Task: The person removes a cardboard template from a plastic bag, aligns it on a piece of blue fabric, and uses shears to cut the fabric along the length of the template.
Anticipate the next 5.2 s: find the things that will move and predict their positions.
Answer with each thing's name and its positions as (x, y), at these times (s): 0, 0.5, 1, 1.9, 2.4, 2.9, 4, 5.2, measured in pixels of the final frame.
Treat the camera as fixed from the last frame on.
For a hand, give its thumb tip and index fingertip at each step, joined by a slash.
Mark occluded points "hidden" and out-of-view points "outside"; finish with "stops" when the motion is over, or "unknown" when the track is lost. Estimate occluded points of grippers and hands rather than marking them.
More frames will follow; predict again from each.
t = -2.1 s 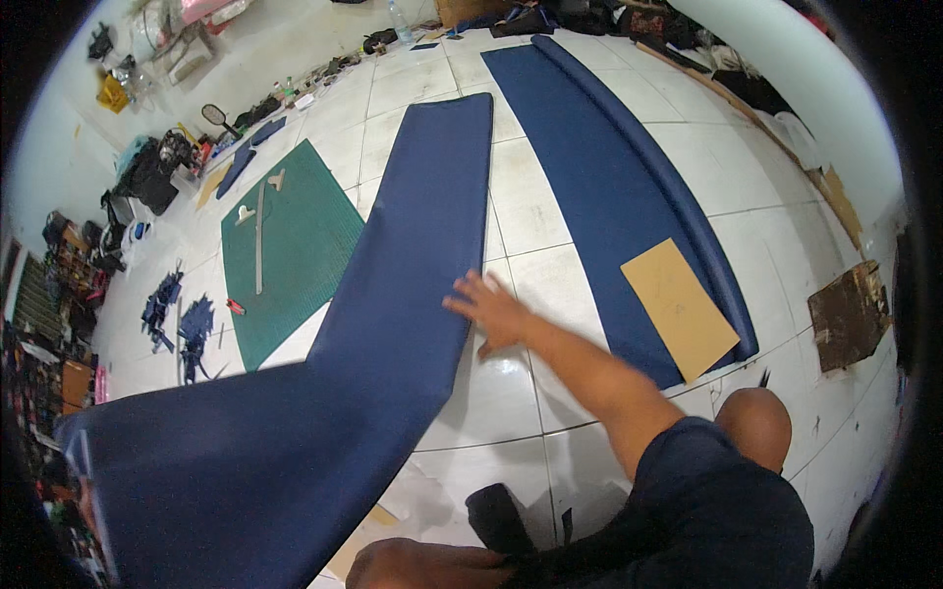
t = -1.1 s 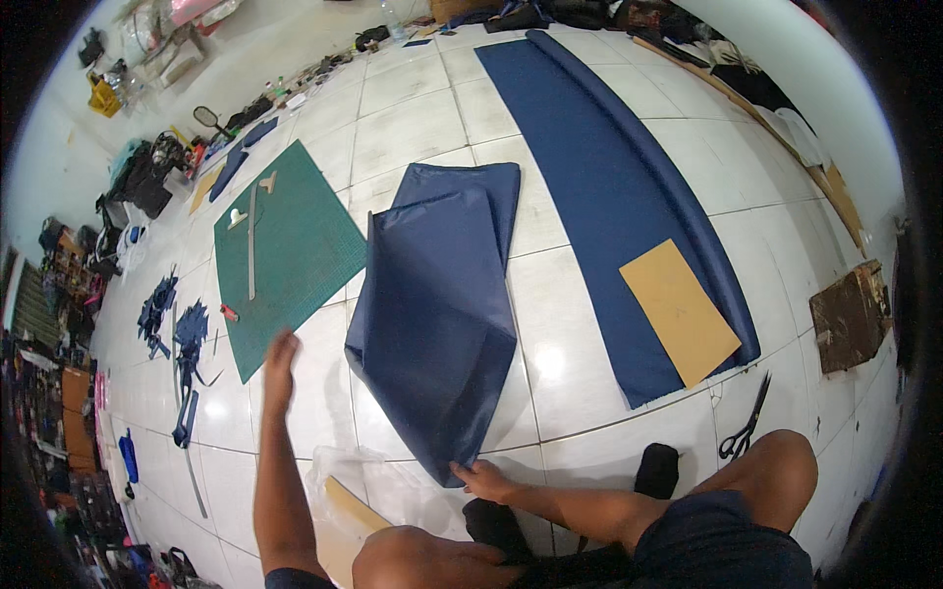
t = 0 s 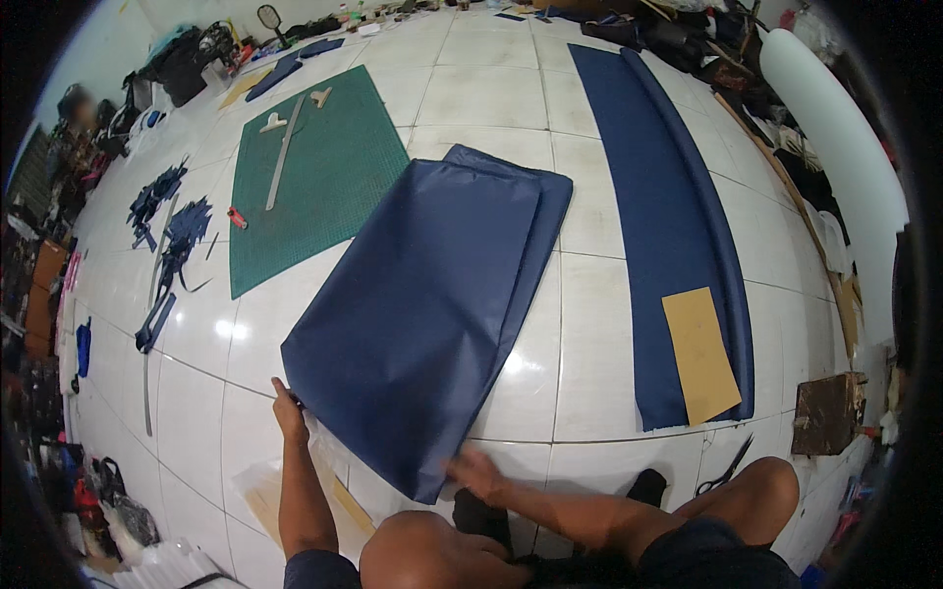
cut piece of blue fabric: (423, 312) (421, 306) (441, 312) (428, 333) (416, 335) (400, 319) (421, 330) (425, 291)
narrow cardboard template: (700, 355) (700, 355) (700, 355) (700, 355) (700, 355) (700, 355) (700, 355) (398, 361)
left hand: (278, 382)/(299, 392) (300, 383)/(303, 402) (316, 390)/(309, 407) (346, 425)/(343, 416) (316, 443)/(291, 412) (325, 256)/(301, 233) (406, 260)/(383, 254) (401, 386)/(390, 387)
right hand: (440, 457)/(441, 458) (505, 303)/(512, 308) (512, 319)/(513, 318) (512, 330)/(534, 292) (477, 352)/(491, 323) (419, 410)/(407, 408) (555, 293)/(560, 276) (450, 412)/(427, 396)

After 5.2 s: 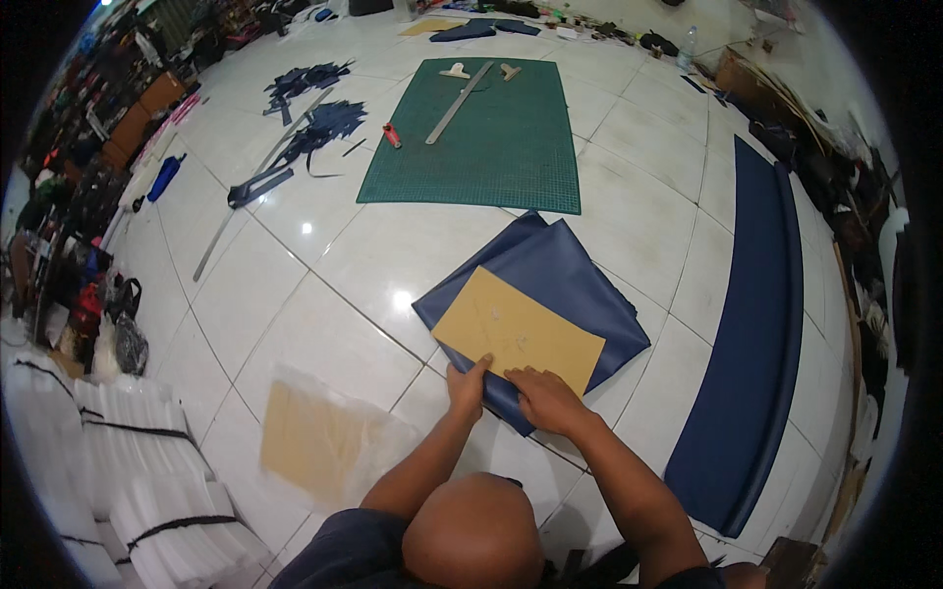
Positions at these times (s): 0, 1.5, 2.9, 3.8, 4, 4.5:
cut piece of blue fabric: (553, 287) (337, 290) stops
narrow cardboard template: (516, 333) (300, 303) stops
roll of blue fabric: (756, 331) (751, 355) (680, 309) (721, 329) (712, 328) (657, 399)
left hand: (491, 357)/(476, 354) (645, 393)/(639, 364) (549, 340)/(530, 335) (548, 318)/(518, 311) (536, 313)/(499, 300) (526, 273)/(514, 237)
right hand: (528, 401)/(516, 376) (721, 505)/(752, 502) (715, 490)/(740, 482) (734, 501)/(747, 505) (735, 500)/(748, 504) (747, 410)/(758, 381)

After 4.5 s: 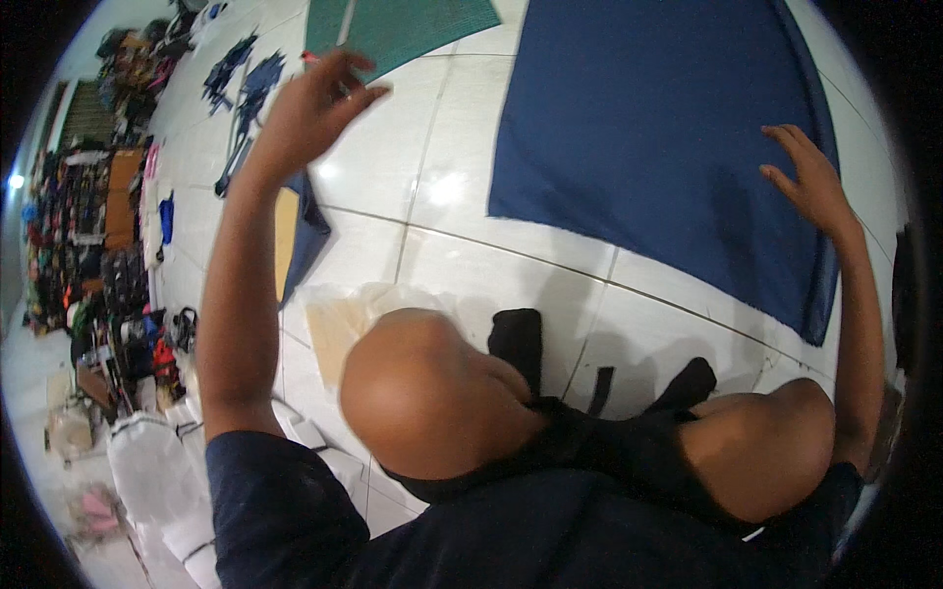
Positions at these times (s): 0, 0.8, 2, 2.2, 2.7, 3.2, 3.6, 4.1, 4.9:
translucent plastic bag: (354, 317) (378, 298) (382, 258) (394, 277) (401, 276) (403, 267) (437, 291) (449, 287) (410, 316)
wide cardboard template: hidden (369, 299) (355, 264) (352, 288) (389, 320) (377, 268) (465, 183) (515, 92) (626, 176)
left hand: (379, 100)/(362, 79) (342, 289)/(333, 268) (339, 256)/(308, 228) (346, 276)/(314, 240) (362, 287)/(334, 249) (371, 261)/(354, 230) (406, 240)/(367, 211) (395, 278)/(371, 251) (481, 194)/(464, 197)
right hand: (769, 171)/(768, 133) (541, 273)/(532, 264) (365, 313)/(362, 298) (365, 329)/(362, 317) (379, 312)/(389, 305) (400, 302)/(399, 289) (513, 165)/(507, 161) (623, 11)/(615, 7) (695, 201)/(719, 175)

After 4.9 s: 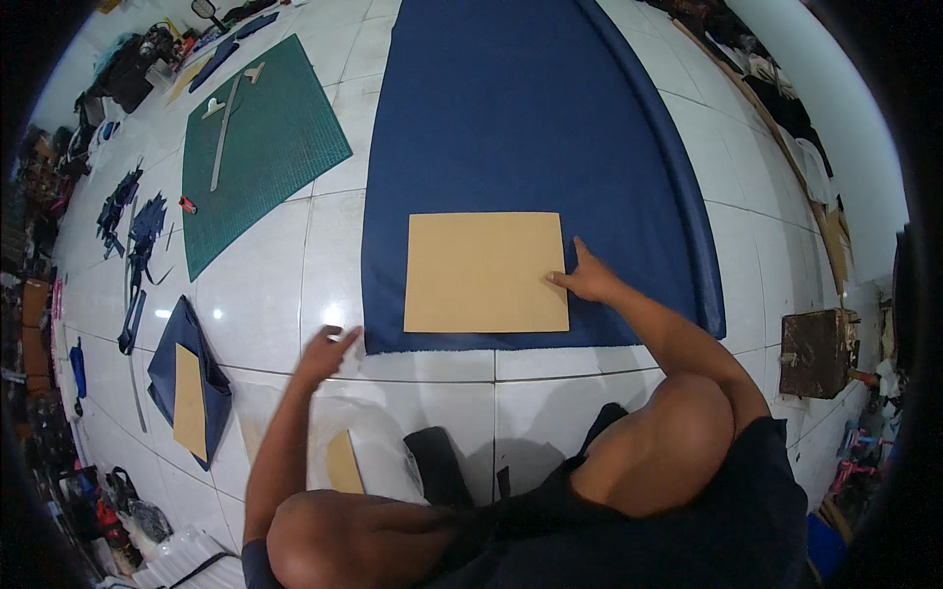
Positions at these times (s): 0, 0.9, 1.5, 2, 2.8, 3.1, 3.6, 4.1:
roll of blue fabric: (538, 169) (509, 178) (505, 168) (504, 177) (559, 204) stops
wide cardboard template: (486, 272) (438, 287) (438, 287) (443, 193) (444, 178) (445, 111) (429, 105) (455, 65)
left hand: (355, 332)/(341, 336) (367, 348)/(362, 342) (368, 351)/(362, 346) (367, 356)/(358, 348) (336, 185)/(321, 182) (341, 185)/(326, 183) (340, 193)/(325, 190) (343, 208)/(326, 204)
right hand: (556, 275)/(575, 240) (422, 337)/(421, 305) (404, 342)/(407, 304) (405, 232)/(417, 199) (405, 217)/(419, 186) (409, 137)/(420, 116) (396, 136)/(406, 115) (428, 89)/(438, 73)

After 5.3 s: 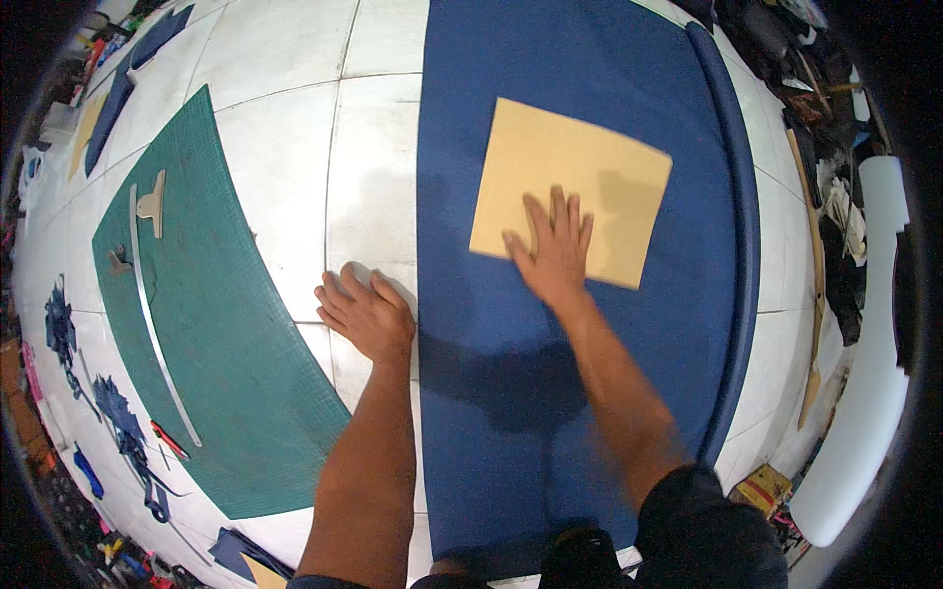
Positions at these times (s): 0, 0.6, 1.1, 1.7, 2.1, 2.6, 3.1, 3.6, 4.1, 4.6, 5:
roll of blue fabric: (582, 294) (582, 294) (582, 294) (582, 294) (582, 294) (582, 294) (582, 294) (582, 294) (582, 294) (580, 461) (639, 515)
wide cardboard template: (569, 191) (550, 134) (534, 92) (511, 5) (611, 317) (589, 383) (605, 437) (605, 437) (605, 437) (605, 469) (617, 522)

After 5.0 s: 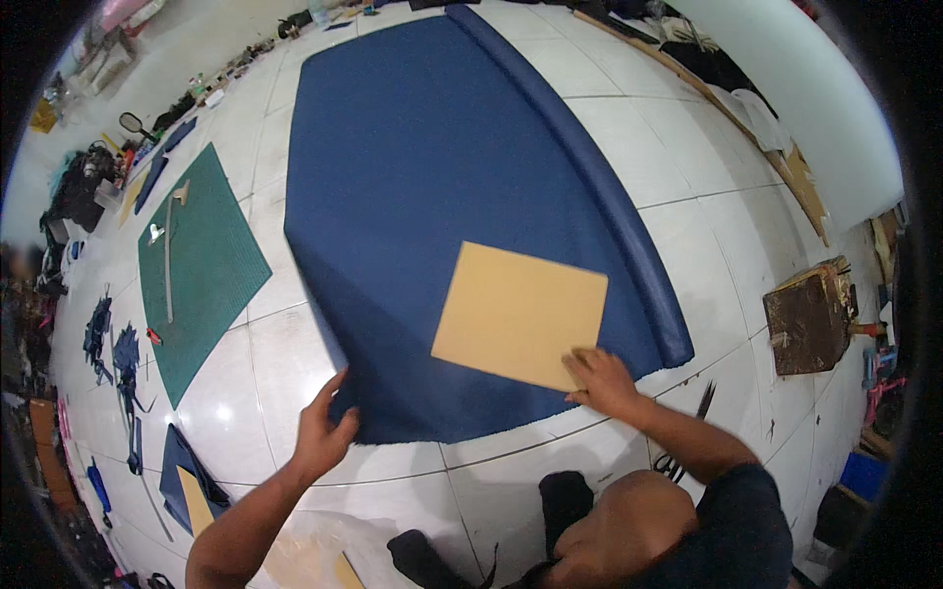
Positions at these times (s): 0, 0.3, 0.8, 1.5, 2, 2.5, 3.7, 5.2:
roll of blue fabric: (464, 221) (491, 210) (502, 183) (513, 209) (437, 242) (405, 273) (427, 274) (440, 281)
wide cardboard template: (523, 314) (562, 333) (546, 295) (307, 378) (307, 378) (307, 378) (307, 378) (336, 412)
left hand: (352, 413)/(346, 371) (480, 386)/(477, 345) (570, 398)/(568, 357) (439, 379)/(438, 380) (326, 421)/(329, 418) (295, 439)/(293, 436) (309, 425)/(307, 430) (321, 454)/(320, 447)
right hand: (571, 402)/(570, 360) (641, 382)/(641, 372) (652, 329)/(654, 314) (631, 323)/(665, 283) (565, 379)/(594, 339) (586, 383)/(605, 342) (664, 305)/(679, 273) (450, 429)/(430, 414)

